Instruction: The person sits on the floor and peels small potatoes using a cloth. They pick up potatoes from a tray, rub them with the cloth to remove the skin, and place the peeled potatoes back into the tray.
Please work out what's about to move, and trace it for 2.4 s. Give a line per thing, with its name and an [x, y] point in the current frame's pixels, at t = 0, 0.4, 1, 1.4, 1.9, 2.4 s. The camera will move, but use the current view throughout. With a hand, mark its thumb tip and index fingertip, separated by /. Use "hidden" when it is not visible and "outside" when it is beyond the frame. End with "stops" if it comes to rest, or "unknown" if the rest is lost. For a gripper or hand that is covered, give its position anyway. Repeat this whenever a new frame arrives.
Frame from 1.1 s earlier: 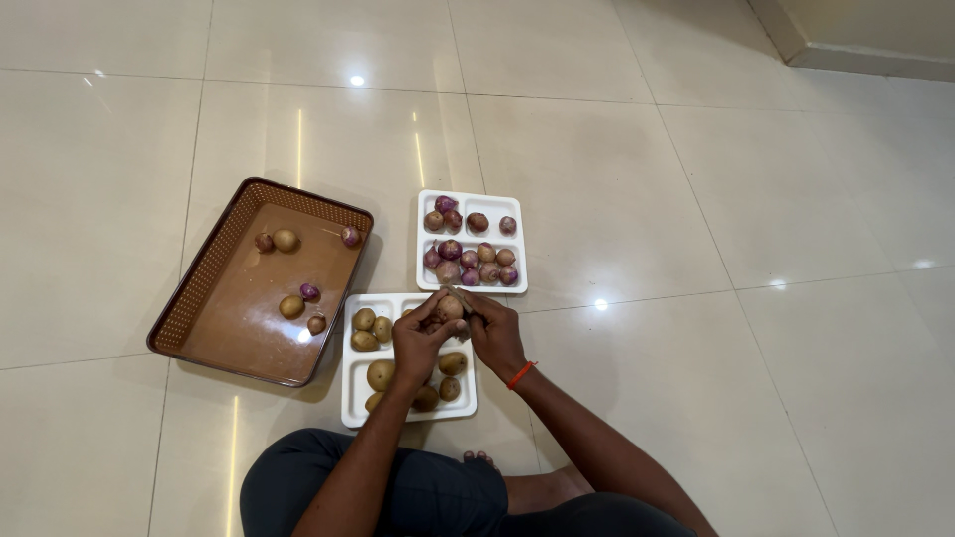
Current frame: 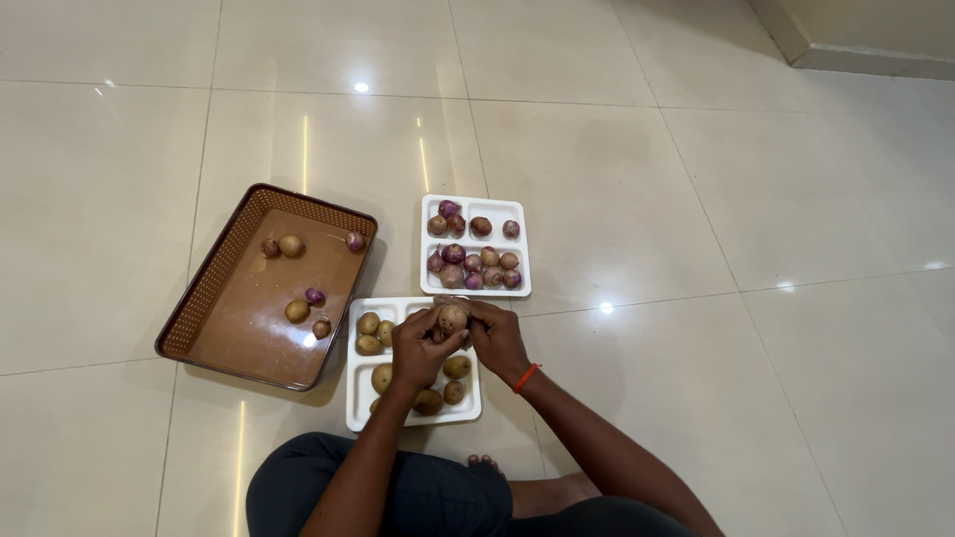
left hand: [462, 335]/[451, 316] [462, 327]/[446, 299] [458, 324]/[443, 302] [452, 322]/[440, 299] [462, 328]/[450, 308] [448, 324]/[441, 303]

